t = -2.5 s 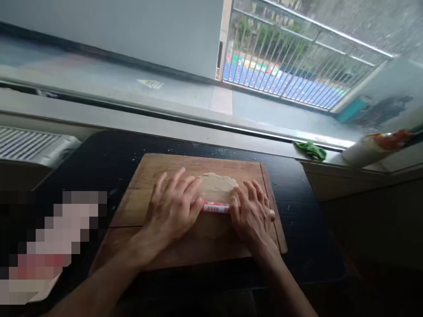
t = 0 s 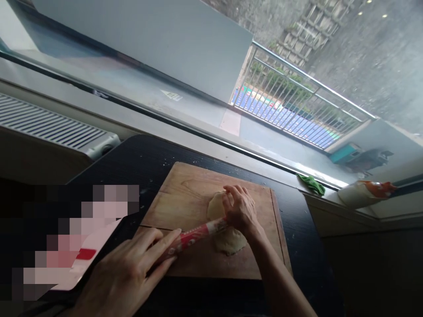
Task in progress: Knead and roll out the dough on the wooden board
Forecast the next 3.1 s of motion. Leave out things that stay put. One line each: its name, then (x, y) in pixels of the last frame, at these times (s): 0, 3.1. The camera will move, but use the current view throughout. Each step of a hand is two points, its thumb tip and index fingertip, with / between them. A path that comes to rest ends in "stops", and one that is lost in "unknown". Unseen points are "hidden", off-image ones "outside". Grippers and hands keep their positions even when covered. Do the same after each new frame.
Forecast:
wooden rolling pin with red and white label: (193, 236) (187, 227)
left hand: (170, 256)/(181, 231) (164, 254)/(170, 224)
right hand: (226, 193)/(223, 186) (209, 173)/(214, 164)

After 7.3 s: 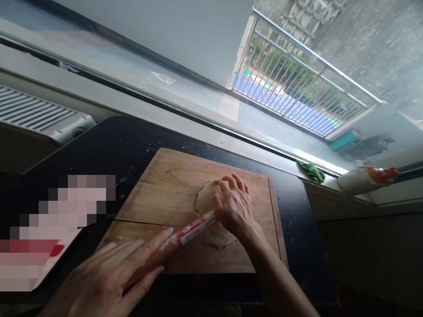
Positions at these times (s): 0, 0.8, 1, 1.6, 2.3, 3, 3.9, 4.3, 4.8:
wooden rolling pin with red and white label: (188, 232) (183, 227) (180, 223) (233, 214) (244, 210) (242, 209) (241, 215) (245, 211) (247, 207)
right hand: (217, 191)/(215, 184) (205, 174)/(209, 162) (200, 166)/(202, 154) (265, 226)/(259, 226) (259, 233)/(257, 221) (256, 235)/(260, 227) (251, 247)/(256, 225) (254, 238)/(258, 224) (260, 229)/(263, 221)

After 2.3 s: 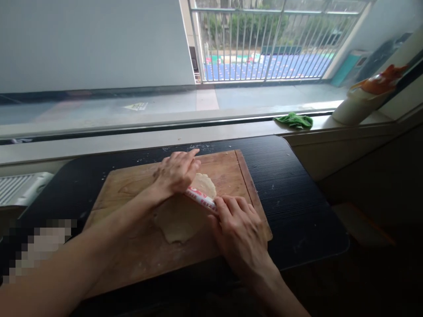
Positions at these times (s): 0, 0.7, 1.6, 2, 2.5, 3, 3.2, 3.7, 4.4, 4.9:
wooden rolling pin with red and white label: (201, 197) (204, 197) (197, 204) (205, 197) (209, 193) (204, 199) (212, 192) (210, 195) (215, 193) (210, 201)
left hand: (198, 163)/(199, 152) (211, 157)/(207, 152) (202, 174)/(203, 159) (213, 158)/(212, 151) (221, 153)/(218, 147) (207, 176)/(211, 159) (222, 157)/(220, 147) (220, 162)/(218, 152) (223, 159)/(219, 153) (212, 171)/(211, 162)
right hand: (214, 216)/(214, 203) (215, 218)/(221, 208) (210, 233)/(212, 209) (216, 222)/(218, 205) (219, 211)/(225, 200) (218, 221)/(217, 201) (223, 209)/(227, 201) (225, 213)/(228, 197) (226, 214)/(232, 197) (227, 227)/(226, 202)

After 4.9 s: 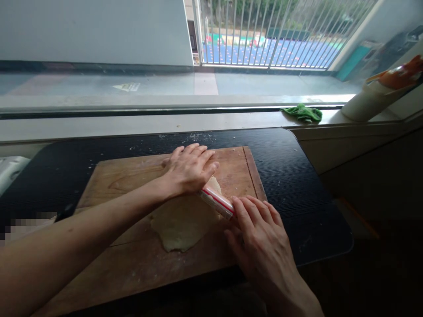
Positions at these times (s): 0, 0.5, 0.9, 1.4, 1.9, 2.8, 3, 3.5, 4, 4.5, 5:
wooden rolling pin with red and white label: (213, 198) (215, 201) (226, 191) (208, 212) (211, 200) (204, 219) (207, 207) (193, 232) (172, 211) (175, 212) (175, 215)
left hand: (216, 164)/(213, 154) (212, 165)/(212, 157) (231, 147)/(227, 139) (183, 202)/(196, 185) (216, 164)/(212, 149) (192, 199)/(195, 177) (202, 180)/(200, 163) (175, 240)/(181, 216) (149, 222)/(156, 204) (149, 211)/(157, 197) (148, 210)/(156, 196)
right hand: (232, 227)/(232, 200) (251, 238)/(248, 214) (263, 231)/(263, 206) (258, 237)/(251, 220) (264, 233)/(256, 219) (267, 242)/(261, 226) (270, 231)/(261, 216) (257, 237)/(252, 224) (209, 199)/(208, 199) (211, 197)/(215, 203) (213, 203)/(210, 198)

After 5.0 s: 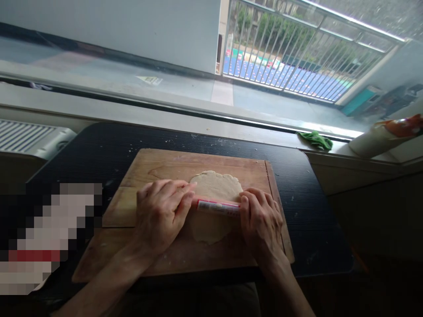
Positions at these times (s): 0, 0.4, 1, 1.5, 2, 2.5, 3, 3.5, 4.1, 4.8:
wooden rolling pin with red and white label: (211, 207) (210, 207) (209, 205) (211, 204) (209, 207) (206, 217) (205, 224) (206, 222) (206, 218) (207, 210)
left hand: (191, 198)/(196, 187) (191, 199)/(197, 183) (191, 191)/(195, 177) (193, 196)/(200, 177) (192, 205)/(197, 180) (184, 218)/(187, 195) (180, 233)/(187, 207) (183, 234)/(191, 206) (186, 233)/(194, 206) (194, 219)/(196, 195)
right hand: (245, 202)/(240, 198) (240, 208)/(242, 190) (237, 201)/(242, 184) (238, 200)/(243, 183) (238, 209)/(243, 191) (236, 233)/(243, 206) (237, 245)/(242, 217) (237, 234)/(242, 209) (236, 231)/(240, 206) (235, 211)/(240, 192)

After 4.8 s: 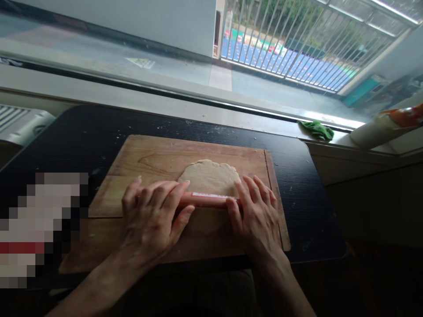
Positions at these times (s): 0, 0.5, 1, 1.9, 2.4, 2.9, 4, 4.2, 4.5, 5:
wooden rolling pin with red and white label: (202, 200) (200, 204) (201, 203) (206, 190) (202, 198) (200, 202) (199, 205) (202, 196) (201, 202) (204, 191)
left hand: (187, 209)/(189, 184) (185, 217)/(187, 190) (184, 216)/(192, 192) (199, 186)/(201, 170) (191, 206)/(198, 187) (188, 213)/(195, 194) (188, 215)/(195, 196) (195, 199)/(198, 183) (190, 210)/(196, 193) (198, 199)/(200, 182)
right hand: (231, 201)/(236, 182) (229, 211)/(233, 190) (230, 207)/(234, 188) (229, 184)/(236, 169) (229, 203)/(234, 184) (230, 211)/(234, 189) (227, 215)/(232, 192) (225, 197)/(233, 177) (227, 207)/(232, 186) (230, 180)/(234, 169)

